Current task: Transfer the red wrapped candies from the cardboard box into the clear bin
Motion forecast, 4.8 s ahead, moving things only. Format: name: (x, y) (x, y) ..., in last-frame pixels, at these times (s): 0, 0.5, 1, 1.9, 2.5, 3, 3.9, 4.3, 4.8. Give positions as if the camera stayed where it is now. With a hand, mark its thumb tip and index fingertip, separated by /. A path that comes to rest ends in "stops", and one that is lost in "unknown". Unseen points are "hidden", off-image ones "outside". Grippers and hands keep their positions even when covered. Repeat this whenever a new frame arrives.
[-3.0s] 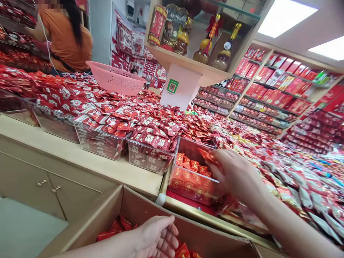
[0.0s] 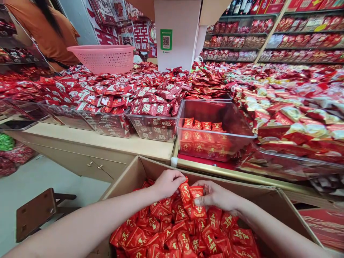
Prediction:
red wrapped candy: (185, 191) (197, 179) (193, 187) (197, 182) (197, 183) (202, 191) hidden hidden hidden
left hand: (186, 178)/(186, 185) (187, 183)/(195, 178) (197, 200)/(194, 179) (191, 176)/(184, 181) (196, 186)/(199, 186) (195, 195)/(193, 192) (178, 169)/(177, 174) (170, 171)/(171, 174) (172, 175)/(174, 174)
right hand: (197, 203)/(194, 194) (202, 177)/(193, 187) (198, 184)/(198, 189) (206, 167)/(209, 175) (204, 167)/(206, 175) (205, 149)/(203, 140) (178, 173)/(181, 176) (173, 209)/(175, 200) (164, 213)/(159, 202)

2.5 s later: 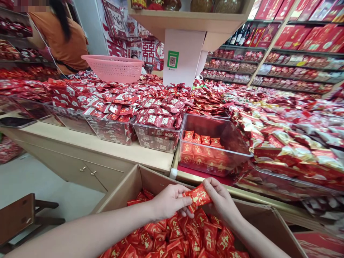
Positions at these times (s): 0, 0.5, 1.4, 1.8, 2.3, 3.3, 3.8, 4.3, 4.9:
red wrapped candy: (198, 196) (203, 205) hidden hidden hidden hidden hidden hidden hidden
red wrapped candy: hidden hidden hidden hidden hidden (183, 192) (183, 178) (198, 108) hidden
left hand: (197, 199)/(200, 200) (196, 209)/(193, 206) (179, 181)/(178, 186) (170, 183)/(171, 186) (173, 187)/(174, 186) (188, 207)/(189, 173) (179, 186)/(183, 166) (169, 180)/(173, 160) (177, 204)/(187, 188)
right hand: (205, 180)/(206, 189) (209, 163)/(207, 154) (180, 185)/(182, 189) (170, 224)/(172, 214) (161, 228)/(156, 216) (193, 188)/(196, 191) (185, 190)/(186, 186) (193, 114)/(200, 112) (186, 133)/(186, 133)

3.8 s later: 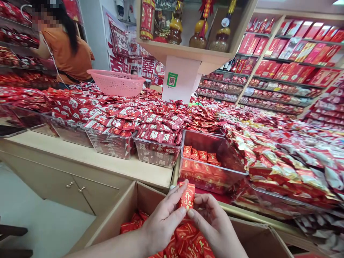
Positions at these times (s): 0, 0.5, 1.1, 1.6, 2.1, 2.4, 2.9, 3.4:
red wrapped candy: (187, 196) (200, 128) hidden hidden (189, 149) stops
red wrapped candy: hidden hidden hidden hidden hidden (194, 244) (200, 231) (201, 223)
left hand: (185, 206)/(187, 184) (176, 200)/(178, 178) (181, 226)/(190, 208) (169, 256)/(173, 241) outside (192, 238)/(188, 238) (195, 216)/(188, 215) (201, 231)/(198, 217)
right hand: (191, 210)/(191, 206) (196, 134)/(203, 132) (187, 148)/(186, 149) (191, 137)/(190, 137) outside (198, 256)/(193, 246) (207, 223)/(195, 233) (211, 228)/(204, 208)

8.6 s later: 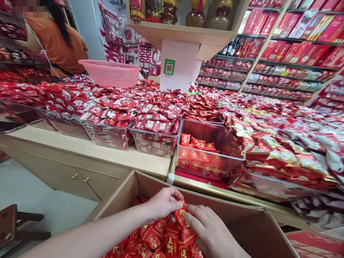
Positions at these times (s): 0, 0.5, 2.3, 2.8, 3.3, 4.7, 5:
red wrapped candy: (181, 214) (202, 129) hidden hidden hidden hidden hidden
left hand: (187, 200)/(182, 199) (182, 199)/(182, 205) (170, 234)/(177, 231) unknown
right hand: (193, 233)/(181, 212) (206, 137)/(204, 130) (190, 142)/(187, 138) (174, 230)/(178, 236) (197, 242)/(191, 243) (199, 209)/(193, 201) (193, 220)/(197, 231)

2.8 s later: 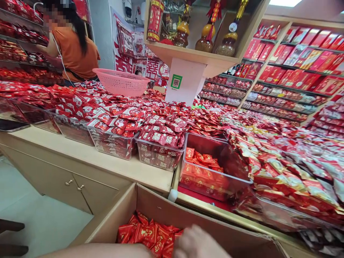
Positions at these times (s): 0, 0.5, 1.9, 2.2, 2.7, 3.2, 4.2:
red wrapped candy: hidden hidden (196, 217) (196, 223) (197, 236) (197, 160) hidden
right hand: outside outside (209, 235)/(201, 225) (202, 248)/outside (203, 247)/(195, 234) (194, 157)/(198, 157) (193, 165)/(191, 163)

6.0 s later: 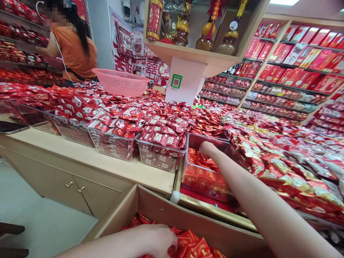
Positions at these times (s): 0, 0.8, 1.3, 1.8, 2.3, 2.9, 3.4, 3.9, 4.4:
red wrapped candy: hidden hidden (193, 237) (198, 232) (198, 236) (195, 249) (215, 144) hidden hidden
left hand: outside/(174, 257) outside (191, 225)/(186, 217) (198, 222)/(197, 228) (200, 232)/(196, 231) (193, 254)/(198, 226) (191, 221)/(190, 217) (189, 240)/(195, 238) (185, 249)/(192, 249)

